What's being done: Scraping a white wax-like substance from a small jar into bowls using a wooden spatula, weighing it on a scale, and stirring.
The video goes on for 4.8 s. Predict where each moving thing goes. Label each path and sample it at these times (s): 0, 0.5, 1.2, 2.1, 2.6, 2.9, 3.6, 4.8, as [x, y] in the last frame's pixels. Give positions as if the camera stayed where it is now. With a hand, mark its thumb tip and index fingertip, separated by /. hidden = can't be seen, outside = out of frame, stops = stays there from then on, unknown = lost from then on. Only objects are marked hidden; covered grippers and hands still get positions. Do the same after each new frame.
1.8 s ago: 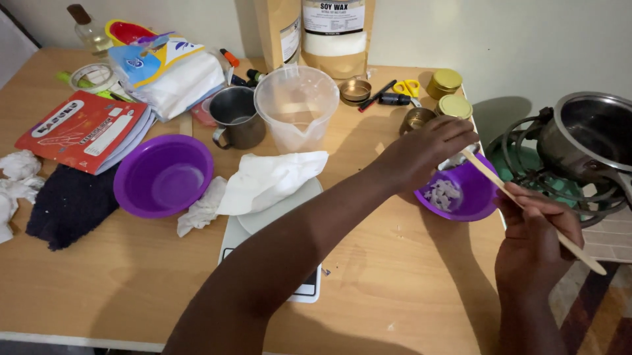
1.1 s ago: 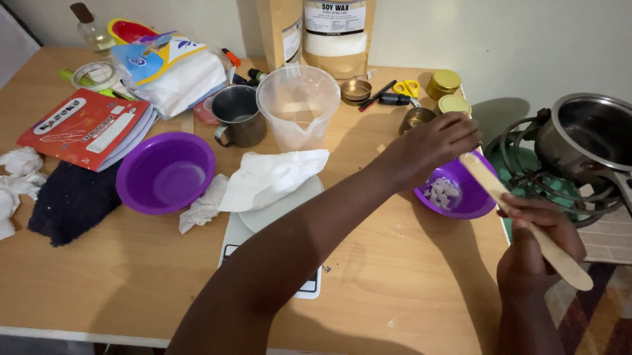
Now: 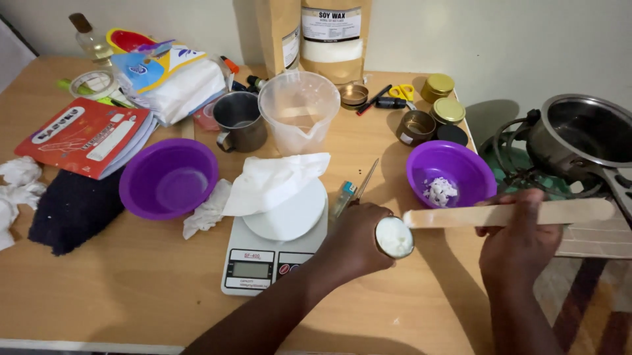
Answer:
wooden spatula: [509, 214] [445, 183] [451, 177] [436, 187] [443, 186] [462, 186] [458, 192] [438, 185]
left hand: [393, 259]/[392, 236] [385, 268]/[382, 217] [383, 261]/[384, 222] [384, 254]/[386, 211] [384, 257]/[387, 214] [382, 259]/[388, 223] [383, 258]/[388, 221] [388, 261]/[386, 210]
right hand: [535, 191]/[513, 205] [462, 144]/[447, 168] [484, 135]/[461, 169] [465, 145]/[448, 169] [478, 144]/[456, 173] [498, 147]/[473, 181] [491, 162]/[463, 192] [474, 151]/[451, 181]

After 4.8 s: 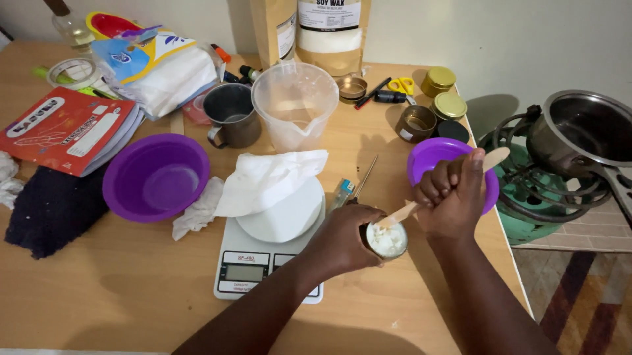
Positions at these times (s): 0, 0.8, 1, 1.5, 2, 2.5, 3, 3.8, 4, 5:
wooden spatula: [442, 187] [468, 200] [465, 199] [457, 192] [448, 190] [470, 198] [466, 201] [442, 192] [441, 191] [464, 200]
left hand: [388, 266]/[386, 212] [388, 270]/[386, 217] [390, 270]/[388, 218] [390, 272]/[390, 219] [390, 273]/[391, 219] [396, 281]/[387, 208] [393, 270]/[385, 220] [387, 273]/[387, 221] stops
right hand: [481, 153]/[456, 183] [514, 165]/[476, 192] [509, 165]/[471, 190] [499, 160]/[467, 184] [494, 157]/[464, 183] [520, 165]/[484, 190] [508, 168]/[472, 195] [482, 156]/[457, 185] [479, 159]/[455, 187] [504, 169]/[469, 194]

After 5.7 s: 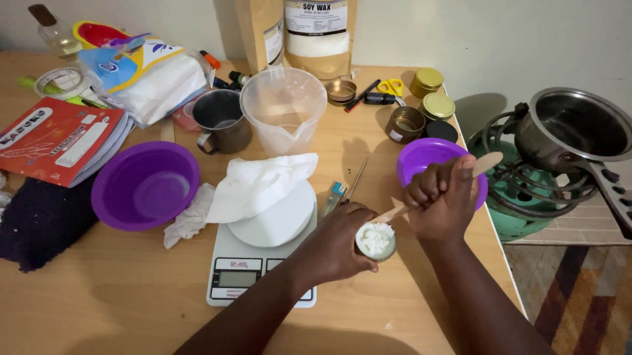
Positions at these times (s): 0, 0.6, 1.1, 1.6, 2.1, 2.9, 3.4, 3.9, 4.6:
wooden spatula: [436, 190] [452, 200] [453, 200] [446, 198] [439, 191] [457, 199] [453, 206] [447, 202] [435, 188]
left hand: [378, 274]/[376, 219] [383, 288]/[377, 214] [383, 275]/[369, 220] [379, 271]/[372, 223] [378, 273]/[374, 221] [383, 284]/[375, 205] [386, 267]/[373, 217] [381, 264]/[374, 219] [381, 268]/[373, 219]
right hand: [472, 157]/[446, 188] [488, 169]/[459, 199] [493, 165]/[460, 195] [485, 167]/[452, 195] [478, 155]/[449, 183] [497, 173]/[463, 196] [492, 179]/[456, 203] [479, 174]/[447, 198] [471, 158]/[443, 188]

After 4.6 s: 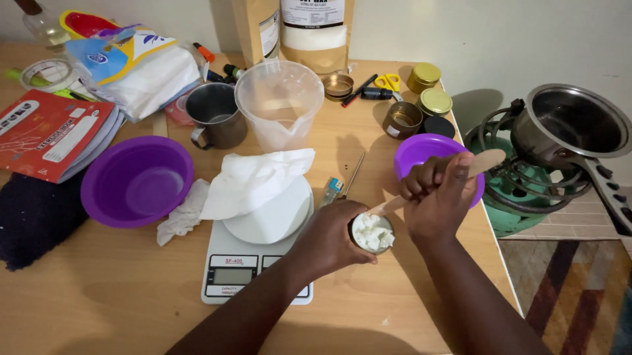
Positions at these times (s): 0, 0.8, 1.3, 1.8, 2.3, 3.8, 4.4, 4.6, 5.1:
wooden spatula: [434, 184] [445, 192] [446, 197] [439, 189] [432, 186] [450, 204] [438, 189] [433, 187] [449, 207]
left hand: [378, 265]/[370, 215] [373, 273]/[371, 198] [383, 267]/[371, 214] [376, 264]/[370, 213] [371, 265]/[369, 212] [379, 263]/[368, 217] [372, 269]/[369, 213] [371, 268]/[375, 211] [375, 272]/[372, 209]
right hand: [471, 154]/[442, 184] [484, 164]/[454, 188] [483, 167]/[452, 192] [472, 154]/[443, 183] [469, 153]/[442, 181] [481, 180]/[448, 205] [476, 156]/[449, 183] [471, 152]/[446, 182] [485, 183]/[448, 209]

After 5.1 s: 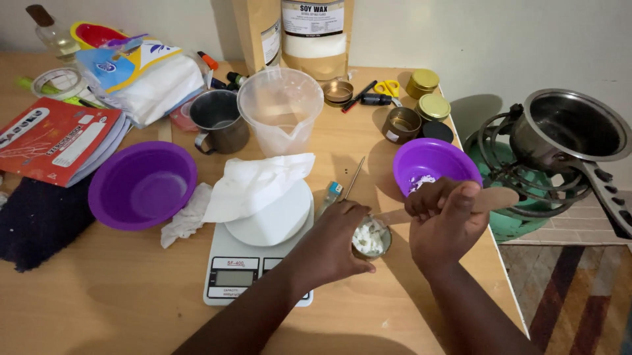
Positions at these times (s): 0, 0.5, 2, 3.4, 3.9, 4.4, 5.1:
small jar of white wax: [371, 239] [370, 237] [372, 238] [372, 236] [384, 217] [429, 156] [441, 151]
wooden spatula: [444, 208] [436, 216] [437, 196] [436, 193] [468, 192] [530, 187] [526, 190]
left hand: [374, 273]/[371, 211] [375, 262]/[366, 216] [376, 274]/[372, 201] [370, 264]/[371, 204] [386, 243]/[387, 191] [418, 167]/[447, 132] [414, 144]/[464, 129]
right hand: [478, 184]/[444, 210] [461, 198]/[429, 221] [476, 168]/[443, 192] [467, 159]/[445, 185] [475, 165]/[459, 172] [535, 183]/[527, 181] [537, 188]/[539, 189]

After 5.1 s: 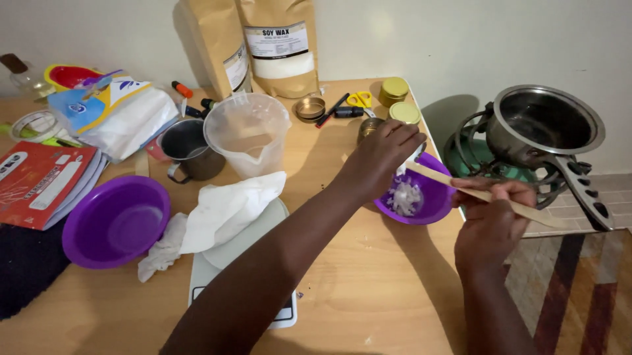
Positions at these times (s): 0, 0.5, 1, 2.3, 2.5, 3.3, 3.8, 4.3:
small jar of white wax: [407, 160] [396, 154] [384, 149] [344, 263] [346, 259] stops
wooden spatula: [486, 195] [491, 201] [477, 191] [387, 207] [399, 215] [398, 212] [409, 211] [413, 215]
white digital kitchen scale: [240, 265] [240, 265] [240, 265] [240, 265] [240, 265] [240, 265] [238, 270] [221, 273]
left hand: [380, 156]/[425, 138] [387, 149]/[426, 136] [375, 170]/[383, 124] [343, 302]/[342, 243] [346, 294]/[342, 244] [348, 295]/[346, 237] [309, 267]/[315, 245] [273, 274]/[282, 259]
right hand: [495, 192]/[497, 193] [500, 197]/[503, 195] [502, 183]/[489, 188] [407, 166]/[396, 186] [429, 176]/[407, 203] [430, 167]/[410, 199] [448, 165]/[426, 195] [452, 168]/[427, 198]

